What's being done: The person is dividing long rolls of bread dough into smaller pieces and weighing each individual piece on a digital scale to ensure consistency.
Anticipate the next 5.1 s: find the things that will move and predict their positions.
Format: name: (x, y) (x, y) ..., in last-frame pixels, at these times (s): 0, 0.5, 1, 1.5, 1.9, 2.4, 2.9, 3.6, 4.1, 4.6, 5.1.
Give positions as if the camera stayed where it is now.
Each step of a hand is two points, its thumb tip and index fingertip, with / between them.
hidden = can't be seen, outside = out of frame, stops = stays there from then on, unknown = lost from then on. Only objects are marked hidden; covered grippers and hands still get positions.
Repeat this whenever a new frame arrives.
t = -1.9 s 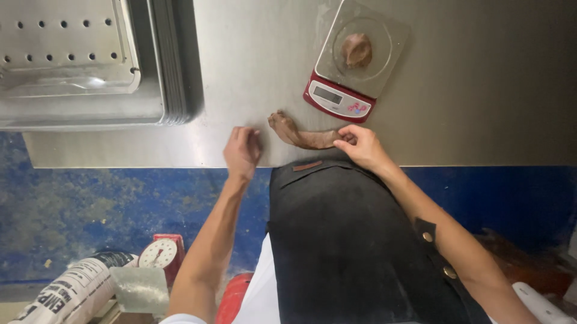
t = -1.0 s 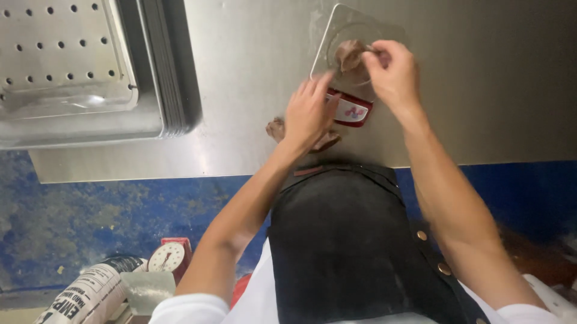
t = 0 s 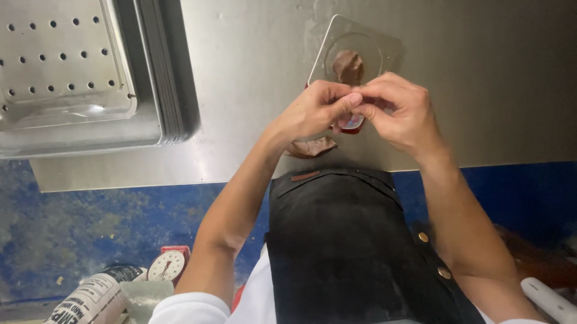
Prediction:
brown dough roll: (307, 147) (301, 139) (308, 127) (355, 132) (328, 132) (298, 137) (330, 144) (314, 130) (316, 119) (326, 152) (326, 152)
left hand: (359, 97)/(355, 113) (321, 147)/(318, 129) (310, 139)/(310, 142) (358, 148)/(370, 135) (329, 134)/(329, 115) (306, 136)/(305, 121) (338, 155)/(336, 136) (323, 139)/(313, 110) (325, 121)/(323, 108) (359, 81)/(367, 55) (358, 73)/(358, 75)
right hand: (359, 102)/(358, 87) (335, 77)/(370, 15) (506, 7)/outside (351, 120)/(345, 113) (341, 124)/(339, 131) (339, 120)/(347, 94) (334, 145)/(336, 140) (376, 80)/(375, 65) (384, 67)/(392, 48) (370, 72)/(372, 66) (370, 90)/(366, 70)

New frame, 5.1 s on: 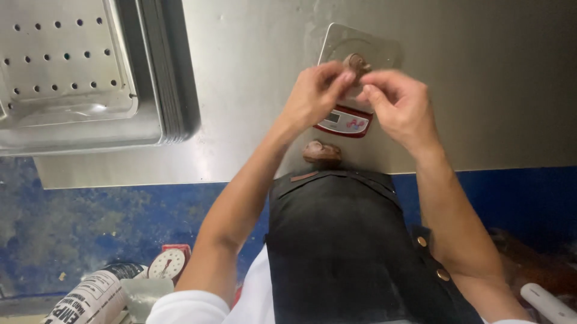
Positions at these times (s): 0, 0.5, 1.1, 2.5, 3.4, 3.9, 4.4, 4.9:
brown dough roll: (322, 153) (322, 153) (321, 155) (312, 108) (311, 104) (299, 107) (346, 84) (346, 84)
brown dough piece: (356, 67) (356, 67) (397, 47) hidden hidden hidden hidden hidden
brown dough piece: hidden hidden hidden (358, 85) (342, 83) (333, 80) (427, 84) (552, 88)
left hand: (351, 74)/(352, 76) (331, 95)/(337, 98) (312, 162)/(314, 137) (324, 114)/(317, 106) (322, 101)/(319, 96) (308, 110)/(303, 95) (338, 99)/(334, 50) (278, 90)/(267, 66)
right hand: (363, 91)/(359, 71) (367, 100)/(367, 100) (413, 26)/(426, 11) (358, 154)/(354, 123) (385, 75)/(381, 71) (327, 85)/(350, 41) unknown

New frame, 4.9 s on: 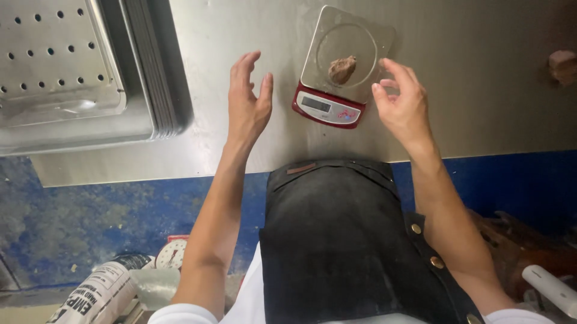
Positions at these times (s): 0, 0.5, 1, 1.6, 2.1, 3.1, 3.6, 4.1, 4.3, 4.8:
brown dough roll: (342, 69) (335, 64) (337, 126) (361, 86) (345, 70) (337, 82) (342, 105) (343, 113) (338, 118) (348, 113)
left hand: (270, 77)/(258, 52) (304, 82)/(302, 64) (342, 134)/(346, 114) (304, 99)/(307, 87) (267, 85)/(271, 77) (307, 101)/(308, 90) (336, 114)/(325, 76) (337, 117)/(334, 99) (331, 120)/(335, 106) (343, 121)/(343, 96)
right hand: (377, 86)/(386, 58) (334, 74)/(333, 57) (350, 104)/(350, 82) (371, 91)/(362, 85) (383, 65)/(377, 55) (341, 70)/(340, 71) (337, 112)/(335, 97) (348, 107)/(349, 93) (347, 115)/(347, 94) (357, 113)/(355, 95)

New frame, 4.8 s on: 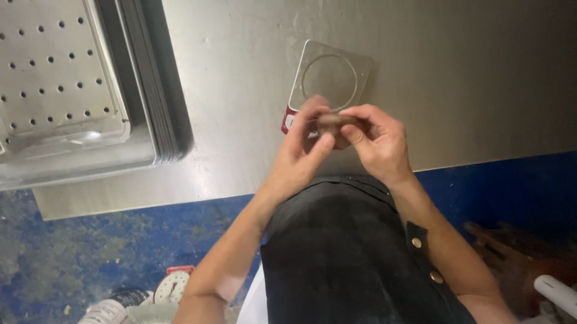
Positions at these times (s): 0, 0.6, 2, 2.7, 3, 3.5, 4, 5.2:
brown dough roll: (335, 129) (332, 137) (345, 119) (317, 156) (329, 162) (348, 172) (406, 153) (491, 117)
left hand: (332, 136)/(330, 114) (317, 119)/(327, 127) (338, 127)/(337, 124) (294, 100)/(343, 77) (319, 116)/(364, 77) (338, 107)/(376, 95) (422, 154)/(414, 145) (331, 91)/(295, 100)
right hand: (344, 129)/(341, 113) (335, 136)/(331, 124) (392, 101)/(361, 94) (345, 145)/(334, 112) (338, 150)/(342, 88) (359, 179)/(376, 162) (435, 154)/(439, 130) (531, 106)/(536, 100)

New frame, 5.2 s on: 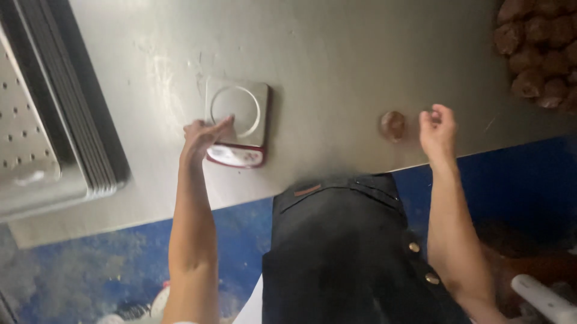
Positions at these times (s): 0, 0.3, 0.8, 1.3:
red digital scale with steel platform: (237, 122) (251, 119) (329, 101) (381, 103)
brown dough roll: (393, 126) (386, 127) (432, 104) (432, 104)
left hand: (232, 117)/(209, 126) (242, 114)/(230, 120) (312, 101)/(305, 95) (308, 120)/(313, 124)
right hand: (423, 114)/(431, 107) (392, 127)/(405, 122) (410, 119)/(422, 102) (414, 144)/(406, 120)

